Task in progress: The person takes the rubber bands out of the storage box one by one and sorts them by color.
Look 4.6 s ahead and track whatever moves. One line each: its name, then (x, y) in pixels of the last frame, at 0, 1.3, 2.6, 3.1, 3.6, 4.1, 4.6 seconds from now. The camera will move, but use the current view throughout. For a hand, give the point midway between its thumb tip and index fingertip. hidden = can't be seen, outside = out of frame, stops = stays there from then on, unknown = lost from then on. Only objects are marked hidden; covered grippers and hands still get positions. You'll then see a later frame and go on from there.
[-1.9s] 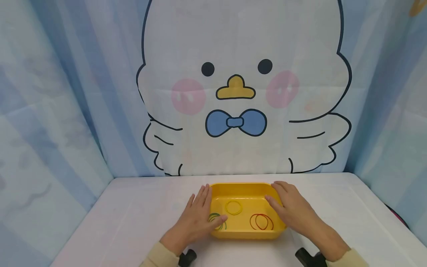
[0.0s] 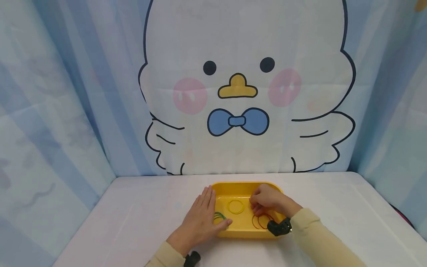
red rubber band: (261, 221) (257, 213) (252, 211) (252, 212) (252, 211) (250, 209) (250, 208)
right hand: (251, 203) (260, 204) (259, 203) (256, 207) (255, 208) (254, 204) (252, 200)

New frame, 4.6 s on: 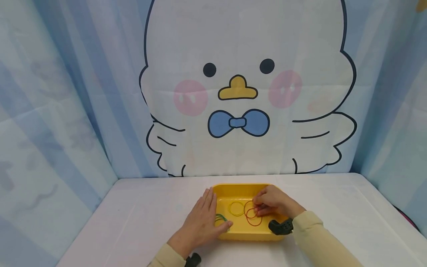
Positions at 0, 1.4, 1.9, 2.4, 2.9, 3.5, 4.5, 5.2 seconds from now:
red rubber band: (251, 209) (255, 218) (274, 228) (277, 248) (276, 260) (279, 262) stops
right hand: (253, 201) (257, 204) (276, 215) (279, 232) (278, 246) (282, 250) (283, 235) (265, 204)

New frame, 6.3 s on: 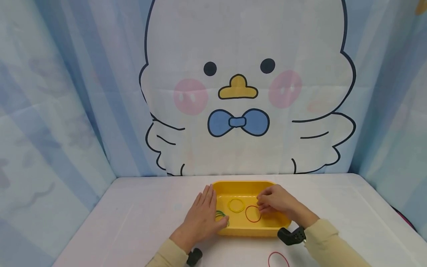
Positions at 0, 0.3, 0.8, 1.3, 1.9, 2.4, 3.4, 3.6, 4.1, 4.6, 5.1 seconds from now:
red rubber band: (253, 214) (253, 214) (253, 214) (252, 215) (252, 213) (251, 211) (252, 210) (252, 209) (254, 208) (257, 209) (261, 217)
right hand: (259, 198) (259, 201) (260, 206) (259, 209) (258, 208) (256, 204) (255, 200) (256, 199) (258, 198) (261, 198) (265, 204)

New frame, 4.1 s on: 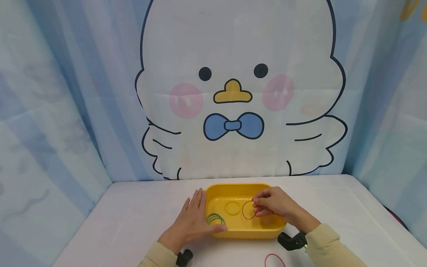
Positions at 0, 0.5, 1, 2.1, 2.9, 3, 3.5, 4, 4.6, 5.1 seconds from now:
red rubber band: (250, 210) (252, 211) (257, 218) (268, 253) (273, 261) (273, 261) stops
right hand: (254, 200) (257, 200) (260, 206) (270, 238) (276, 250) (276, 250) (279, 250) (283, 246) (278, 232) (267, 216)

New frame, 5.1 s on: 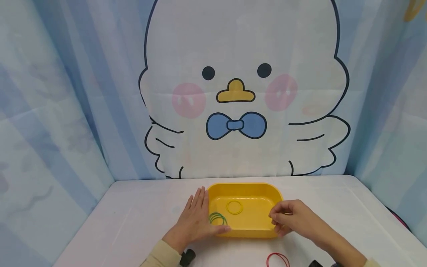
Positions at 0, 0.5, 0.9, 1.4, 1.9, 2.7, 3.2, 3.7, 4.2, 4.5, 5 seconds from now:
right hand: (270, 216) (262, 205) (258, 200) (254, 198) (248, 198) (244, 200) (241, 202) (241, 203) (241, 203) (241, 202) (241, 199)

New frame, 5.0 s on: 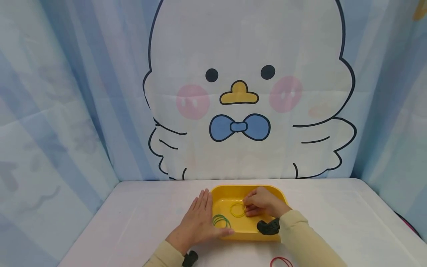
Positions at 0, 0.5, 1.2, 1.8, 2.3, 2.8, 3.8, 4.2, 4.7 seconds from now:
yellow rubber band: (238, 208) (238, 206) (242, 204) (254, 202) (273, 208) (292, 219) (308, 241) stops
right hand: (244, 201) (243, 197) (248, 193) (259, 193) (277, 199) (296, 211) (312, 231) (314, 227) (314, 221)

